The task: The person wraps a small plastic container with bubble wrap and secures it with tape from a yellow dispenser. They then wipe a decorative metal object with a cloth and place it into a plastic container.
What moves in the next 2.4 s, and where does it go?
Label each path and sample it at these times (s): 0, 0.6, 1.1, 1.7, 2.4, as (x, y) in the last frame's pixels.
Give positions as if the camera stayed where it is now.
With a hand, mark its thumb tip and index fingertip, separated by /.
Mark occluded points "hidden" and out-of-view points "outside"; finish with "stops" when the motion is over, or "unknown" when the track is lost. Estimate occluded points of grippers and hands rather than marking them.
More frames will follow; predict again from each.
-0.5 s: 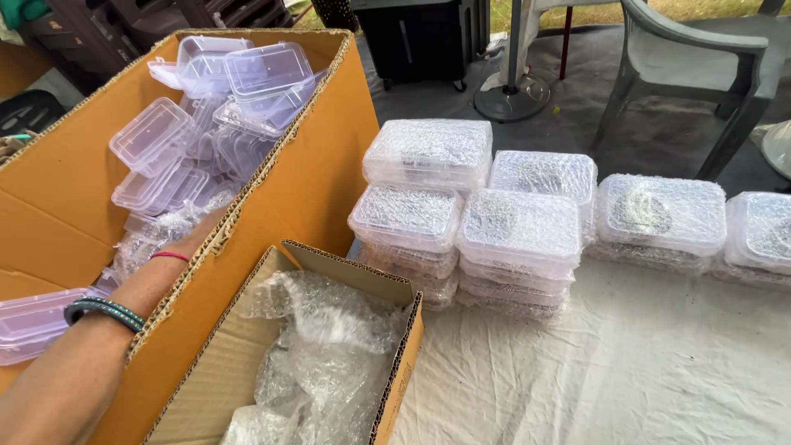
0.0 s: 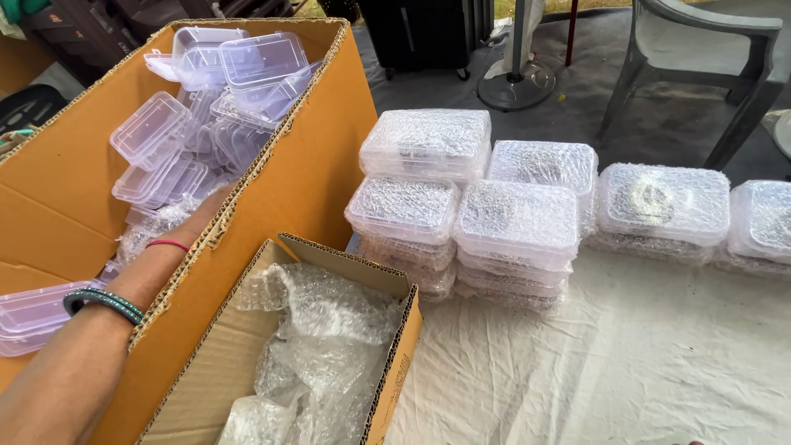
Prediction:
small clear plastic container: hidden (212, 178) (636, 317) outside (661, 434)
left hand: (262, 213)/(258, 179) (180, 184)/(129, 129) (626, 302)/(593, 255) outside/(583, 392) outside/(604, 356)

